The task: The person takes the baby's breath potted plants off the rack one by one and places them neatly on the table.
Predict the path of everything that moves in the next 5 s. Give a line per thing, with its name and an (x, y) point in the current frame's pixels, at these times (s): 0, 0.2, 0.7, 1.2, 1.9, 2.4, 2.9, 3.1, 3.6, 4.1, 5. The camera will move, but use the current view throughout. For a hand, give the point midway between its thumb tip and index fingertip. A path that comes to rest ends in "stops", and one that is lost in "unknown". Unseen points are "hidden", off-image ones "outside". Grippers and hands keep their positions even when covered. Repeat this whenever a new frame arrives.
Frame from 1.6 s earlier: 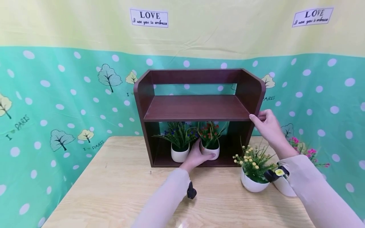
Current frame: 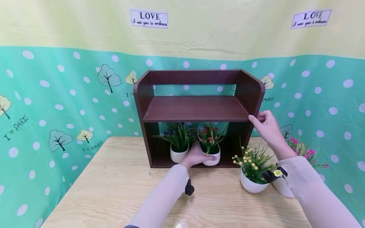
red-flowered plant in white pot: (210, 146) (212, 149) (213, 155) (215, 163) (215, 170) stops
left hand: (212, 148) (212, 151) (216, 158) (212, 165) (211, 172) (211, 173) (212, 173) (211, 173) (205, 168) (190, 158) (174, 152)

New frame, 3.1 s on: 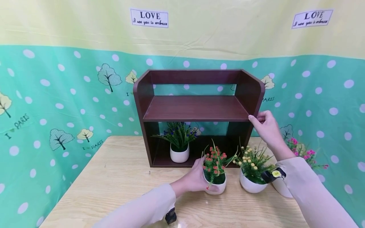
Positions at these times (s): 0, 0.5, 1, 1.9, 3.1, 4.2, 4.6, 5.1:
left hand: (211, 172) (205, 167) (189, 157) (174, 151) (179, 146) (181, 147) (179, 148) (176, 152)

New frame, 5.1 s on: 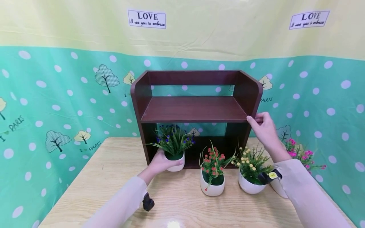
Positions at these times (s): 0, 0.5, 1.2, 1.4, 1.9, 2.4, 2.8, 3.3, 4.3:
blue-flowered plant in white pot: (174, 149) (172, 155) (166, 164) (166, 167) (167, 169) stops
left hand: (175, 153) (173, 159) (166, 168) (166, 171) (167, 175) (169, 179) (168, 179) (163, 174) (148, 152)

